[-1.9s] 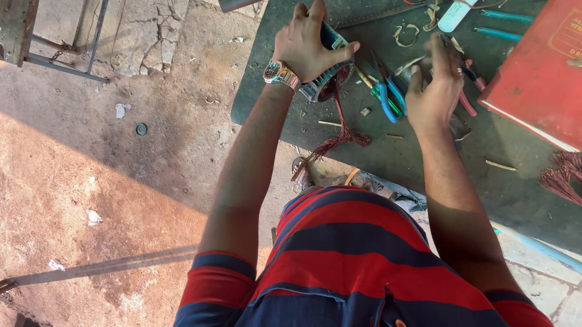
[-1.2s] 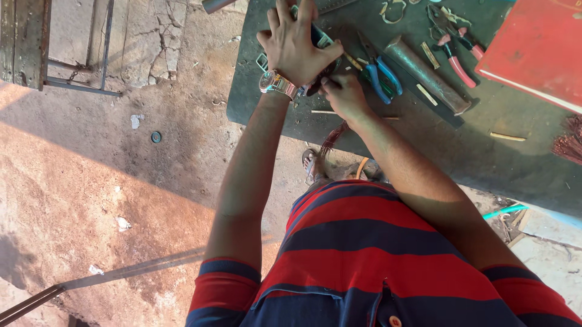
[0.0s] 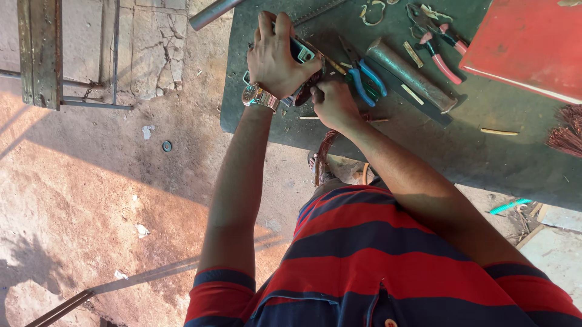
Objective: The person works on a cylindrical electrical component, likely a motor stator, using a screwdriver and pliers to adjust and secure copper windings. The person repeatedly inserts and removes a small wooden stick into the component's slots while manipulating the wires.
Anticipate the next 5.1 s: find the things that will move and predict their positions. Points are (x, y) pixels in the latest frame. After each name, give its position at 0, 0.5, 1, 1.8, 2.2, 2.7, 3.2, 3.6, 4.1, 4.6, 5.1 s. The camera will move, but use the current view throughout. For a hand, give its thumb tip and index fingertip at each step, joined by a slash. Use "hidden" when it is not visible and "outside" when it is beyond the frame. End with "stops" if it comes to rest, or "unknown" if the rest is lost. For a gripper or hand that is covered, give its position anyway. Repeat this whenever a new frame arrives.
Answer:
motor stator in finned metal housing: (298, 71) (291, 66) (280, 72) (288, 84) (289, 84) (279, 78) (279, 76) (273, 77) (282, 75) (286, 74) (283, 67)
twisted copper wire bundle: (331, 136) (327, 134) (313, 134) (304, 151) (306, 152) (312, 149) (290, 151) (290, 147) (314, 144) (322, 135) (322, 135)
pink and black pliers: (436, 41) (436, 41) (436, 41) (436, 41) (436, 41) (436, 41) (436, 41) (436, 41) (436, 41) (436, 41) (427, 33)
left hand: (317, 59)/(289, 32) (310, 53)/(286, 29) (289, 52)/(250, 14) (294, 67)/(278, 53) (290, 60)/(276, 49) (283, 47)/(268, 36) (291, 50)/(277, 33) (281, 45)/(265, 29) (288, 51)/(269, 40) (300, 49)/(276, 32) (300, 42)/(275, 21)
right hand: (314, 91)/(316, 98) (307, 87)/(312, 99) (297, 96)/(297, 109) (301, 100)/(305, 122) (301, 104)/(304, 121) (295, 98)/(303, 117) (293, 97)/(292, 115) (285, 93)/(289, 110) (304, 99)/(312, 115) (350, 90)/(350, 82) (424, 55)/(443, 26)

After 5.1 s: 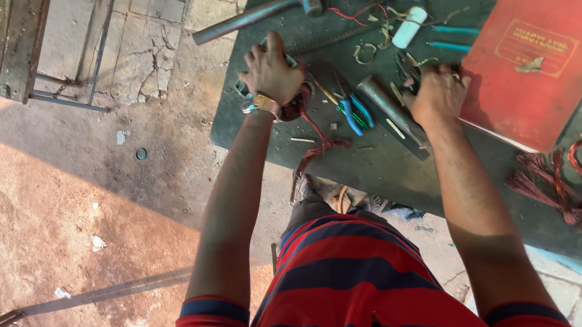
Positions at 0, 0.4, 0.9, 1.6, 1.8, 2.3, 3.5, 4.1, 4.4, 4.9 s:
motor stator in finned metal housing: (280, 86) (285, 78) (297, 79) (301, 86) (291, 89) (270, 97) (273, 98) (284, 103) (289, 104) (282, 100)
twisted copper wire bundle: (326, 144) (326, 144) (326, 144) (326, 144) (326, 144) (343, 136) (334, 149) (353, 131) (347, 160) (360, 125)
pink and black pliers: (409, 76) (466, 53) (430, 61) (420, 81) stops
left hand: (299, 66)/(279, 43) (334, 67)/(305, 23) (346, 54)/(323, 34) (335, 63)/(316, 42) (325, 72)/(299, 44) (269, 75)/(245, 66) (268, 71)/(246, 64) (295, 84)/(261, 71) (318, 91)/(277, 69) (300, 82)/(264, 64)
right hand: (405, 95)/(423, 73) (468, 44)/(465, 35) (430, 68)/(436, 47) (303, 106)/(311, 103) (303, 111)/(307, 98) (286, 108)/(287, 101) (304, 96)/(304, 95) (389, 86)/(393, 97) (329, 113)/(336, 108) (305, 117)/(304, 109)

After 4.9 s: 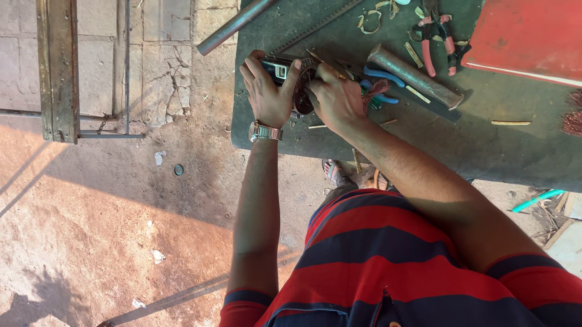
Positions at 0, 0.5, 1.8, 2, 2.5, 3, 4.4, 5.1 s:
twisted copper wire bundle: (373, 93) (367, 100) (372, 92) (372, 94) (362, 106) (359, 104) (369, 116) (379, 118)
left hand: (301, 62)/(263, 53) (298, 62)/(260, 55) (296, 66)/(259, 60) (297, 64)/(260, 57) (306, 68)/(263, 59) (298, 65)/(261, 58) (323, 71)/(276, 59) (315, 70)/(271, 58)
right hand: (315, 98)/(312, 91) (305, 95)/(303, 93) (316, 74)/(322, 70) (310, 94)/(316, 86) (315, 105)/(312, 94) (305, 101)/(306, 96) (313, 111)/(315, 99) (313, 107)/(314, 102)

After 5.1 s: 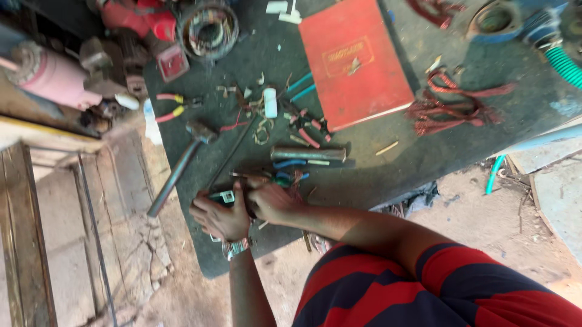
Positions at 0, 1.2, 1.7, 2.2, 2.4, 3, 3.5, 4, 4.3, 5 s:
twisted copper wire bundle: (295, 191) (292, 217) (293, 215) (291, 214) (291, 213) (288, 202) (292, 191) (295, 211) (298, 220) (294, 208)
green-handled screwdriver: (275, 179) (275, 179) (275, 179) (275, 179) (275, 179) (227, 179) stops
right hand: (255, 207)/(254, 203) (247, 206)/(246, 204) (249, 200)/(243, 195) (248, 195)/(249, 198) (249, 195)/(252, 199) (247, 203)/(245, 201) (266, 176)/(260, 180) (255, 198)/(259, 187) (257, 200)/(246, 181) (251, 197)/(248, 190)

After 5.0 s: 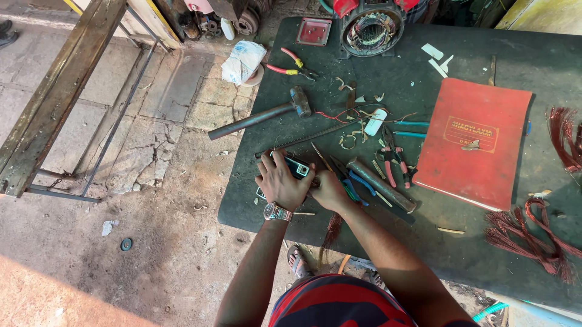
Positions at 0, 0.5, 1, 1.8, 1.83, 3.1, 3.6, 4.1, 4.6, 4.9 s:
twisted copper wire bundle: (334, 224) (320, 226) (329, 226) (317, 233) (318, 233) (314, 234) (318, 235) (324, 236) (328, 231) (328, 231)
right hand: (304, 189)/(306, 182) (299, 187)/(298, 187) (306, 193)/(314, 181) (309, 196)/(315, 199) (309, 197)/(315, 200) (310, 195)/(309, 189) (310, 195)/(314, 190) (310, 200)/(313, 198) (327, 192)/(327, 194) (316, 194)/(318, 192)

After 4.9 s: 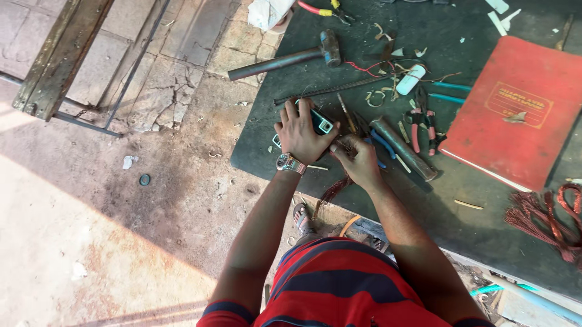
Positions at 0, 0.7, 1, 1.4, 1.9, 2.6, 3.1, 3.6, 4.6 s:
twisted copper wire bundle: (338, 187) (328, 194) (326, 196) (334, 192) (333, 188) (330, 183) (338, 183) (329, 191) (348, 177)
right hand: (332, 148)/(335, 146) (325, 152)/(326, 138) (325, 150)/(333, 126) (326, 149)/(328, 140) (325, 146)/(326, 141) (333, 148)/(335, 152) (330, 152)/(337, 142) (330, 150)/(330, 145) (346, 146)/(356, 144)

